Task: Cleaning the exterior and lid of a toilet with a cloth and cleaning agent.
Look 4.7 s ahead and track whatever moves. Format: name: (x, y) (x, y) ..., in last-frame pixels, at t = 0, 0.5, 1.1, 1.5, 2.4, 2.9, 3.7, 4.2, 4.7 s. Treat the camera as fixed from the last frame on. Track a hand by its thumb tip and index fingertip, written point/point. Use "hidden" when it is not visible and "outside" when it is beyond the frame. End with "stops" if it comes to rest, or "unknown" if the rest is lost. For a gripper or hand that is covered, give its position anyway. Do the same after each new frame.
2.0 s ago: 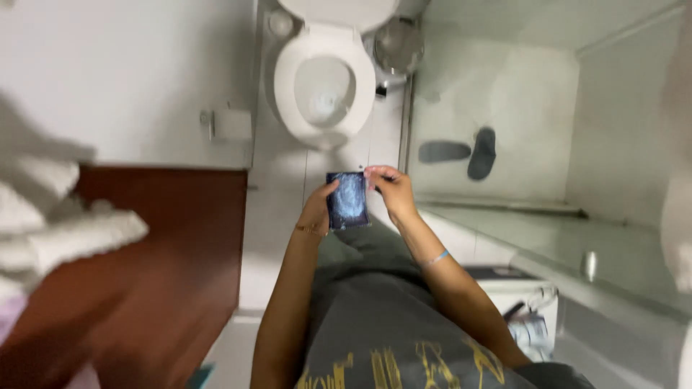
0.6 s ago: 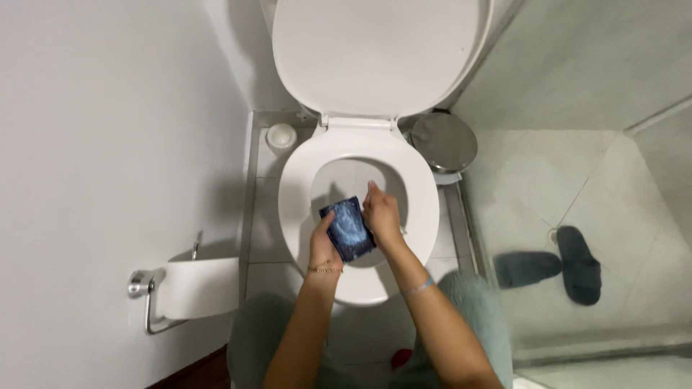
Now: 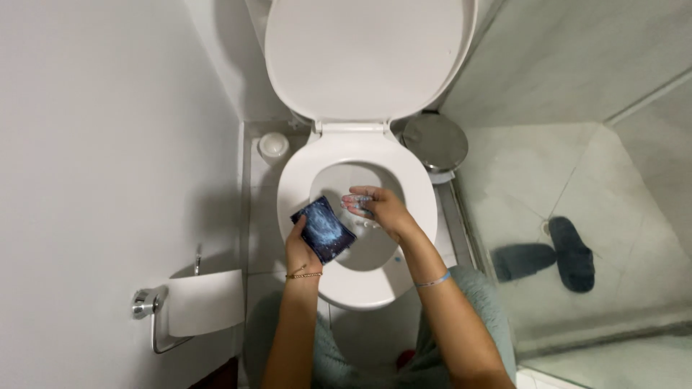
dark blue scouring cloth: (323, 229) (302, 244) (300, 255) (311, 255) (336, 250) (345, 247) (368, 241) (370, 240) (365, 250)
left hand: (303, 216)/(312, 211) (280, 234)/(290, 227) (278, 246)/(289, 236) (289, 245)/(301, 235) (316, 238)/(326, 231) (326, 234)/(336, 228) (351, 225)/(359, 222) (352, 232)/(369, 219) (351, 234)/(366, 224)
right hand: (362, 202)/(349, 192) (347, 227)/(342, 231) (358, 262)/(359, 260) (379, 263)/(374, 246) (423, 201)/(416, 188) (439, 182)/(417, 187) (410, 205)/(408, 190) (355, 275)/(358, 233) (354, 249)/(363, 207)

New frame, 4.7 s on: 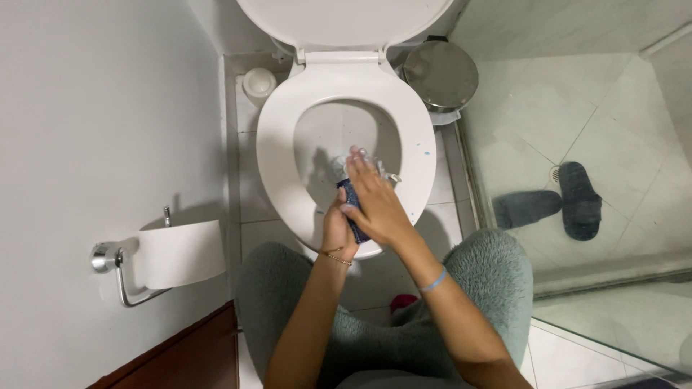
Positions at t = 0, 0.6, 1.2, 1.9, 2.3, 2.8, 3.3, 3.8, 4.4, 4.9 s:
dark blue scouring cloth: (355, 205) (350, 184) (364, 189) (374, 217) (313, 209) (335, 229) (337, 222) (312, 204) (316, 216) (343, 227)
left hand: (339, 188)/(357, 177) (320, 169)/(346, 155) (312, 169)/(331, 151) (303, 197)/(309, 182) (293, 199)/(298, 181) (285, 203)/(288, 176) (279, 199)/(270, 176) (276, 198)/(264, 177) (277, 198)/(267, 177) (284, 204)/(278, 177)
right hand: (341, 206)/(351, 158) (337, 218)/(330, 182) (376, 198)/(372, 181) (369, 233)/(373, 203) (310, 232)/(304, 199) (346, 247)/(322, 224) (346, 232)/(331, 213) (318, 206)/(305, 185) (326, 238)/(306, 225) (344, 250)/(333, 238)

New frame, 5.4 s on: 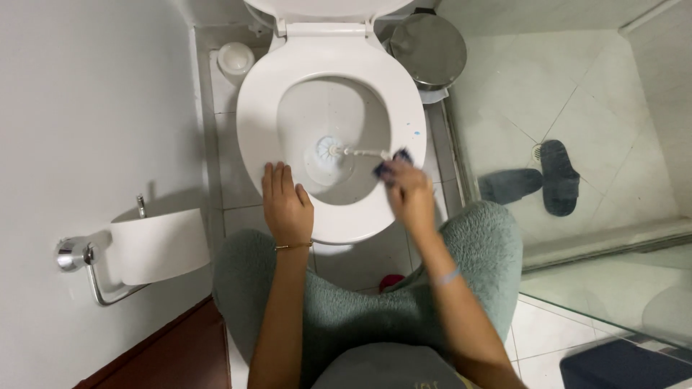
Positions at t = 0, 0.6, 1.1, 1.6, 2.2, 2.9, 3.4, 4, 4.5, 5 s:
dark blue scouring cloth: (394, 168) (393, 185) (416, 114) (406, 160) (414, 99) (290, 84) (345, 59) (298, 56) (267, 99) (306, 216)
left hand: (297, 184)/(287, 166) (302, 182)/(283, 160) (294, 178)/(282, 151) (305, 174)/(284, 148) (297, 168)/(284, 138) (294, 163)/(288, 134) (296, 164)/(290, 134) (297, 161)/(291, 134) (250, 179)/(232, 158) (254, 189)/(247, 173)
right hand: (394, 183)/(384, 174) (385, 208)/(374, 189) (403, 128)/(409, 101) (397, 178)/(393, 155) (400, 110)/(407, 84) (297, 105)/(269, 73) (341, 76)/(329, 48) (297, 86)/(283, 57) (277, 119)/(249, 101) (313, 231)/(299, 235)

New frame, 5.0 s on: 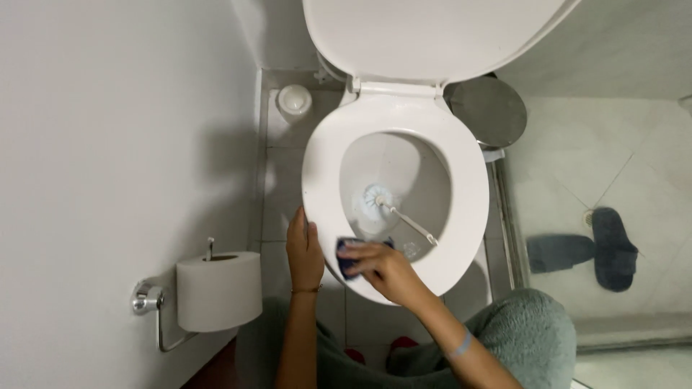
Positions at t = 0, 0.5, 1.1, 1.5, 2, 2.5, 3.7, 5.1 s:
dark blue scouring cloth: (358, 256) (339, 217) (432, 251) (477, 256) (528, 262) (516, 254) (544, 227) outside
white toilet seat: (395, 198) (395, 198) (395, 196) (404, 200) (418, 196) (417, 195) (438, 183) outside
left hand: (310, 222)/(304, 206) (315, 228)/(309, 215) (327, 244)/(328, 264) (329, 237)/(334, 257) (320, 219)/(336, 234) (319, 218)/(335, 228) (328, 196)/(339, 203) (351, 55)/outside
right hand: (363, 271)/(350, 274) (336, 235)/(327, 209) (434, 272)/(425, 252) (475, 272)/(475, 252) (523, 267)/(536, 251) (511, 256)/(523, 238) (540, 222)/(555, 205) outside

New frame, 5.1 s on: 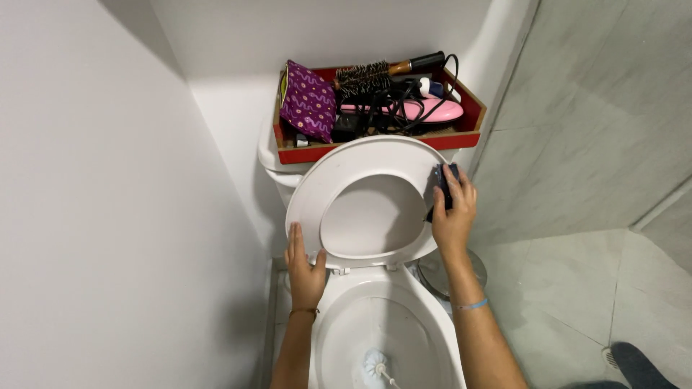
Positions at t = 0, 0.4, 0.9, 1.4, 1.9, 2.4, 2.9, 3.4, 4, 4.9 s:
dark blue scouring cloth: (446, 185) (447, 226) (435, 249) (432, 222) (431, 224) (437, 240) (432, 239) (402, 171) (344, 175) (335, 185)
white toilet seat: (370, 205) (373, 204) (377, 218) (374, 203) (372, 203) (375, 211) (374, 211) (374, 205) stops
left hand: (324, 252)/(297, 223) (327, 258)/(302, 231) (341, 273)/(318, 238) (332, 257)/(315, 222) (328, 259)/(314, 223) (329, 273)/(311, 236) (335, 270)/(318, 233) (334, 257)/(318, 220) (333, 260)/(318, 222) (315, 259)/(290, 228)
right hand: (437, 189)/(446, 166) (443, 225)/(451, 206) (431, 246)/(441, 219) (429, 223)/(438, 194) (430, 223)/(432, 195) (434, 241)/(441, 210) (426, 241)/(438, 212) (391, 173)/(403, 152) (343, 192)/(340, 169) (335, 205)/(318, 183)

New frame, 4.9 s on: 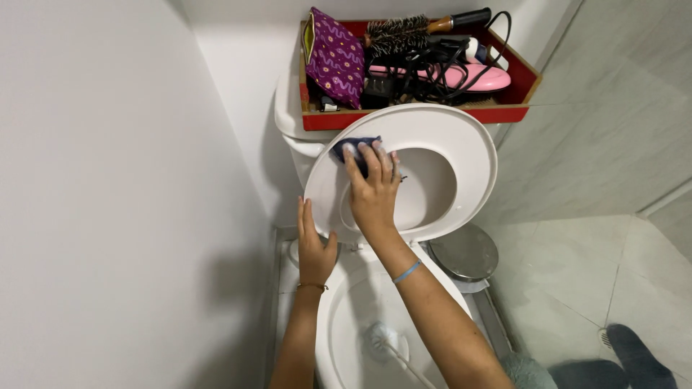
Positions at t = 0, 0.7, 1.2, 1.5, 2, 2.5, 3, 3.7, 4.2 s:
dark blue scouring cloth: (359, 155) (334, 217) (341, 230) (333, 199) (334, 212) (375, 242) (372, 244) (390, 249) (442, 232)
left hand: (331, 232)/(307, 198) (317, 237)/(302, 201) (321, 235)/(312, 201) (320, 233)/(311, 201) (319, 232)/(309, 200) (329, 235)/(312, 202) (323, 240)/(315, 203) (325, 239)/(314, 205) (348, 224)/(311, 207)
right hand: (357, 177)/(341, 152) (329, 236)/(313, 220) (336, 247)/(323, 230) (325, 226)/(318, 200) (328, 234)/(316, 210) (376, 260)/(355, 245) (378, 262)/(352, 245) (381, 270)/(377, 245) (431, 247)/(444, 223)

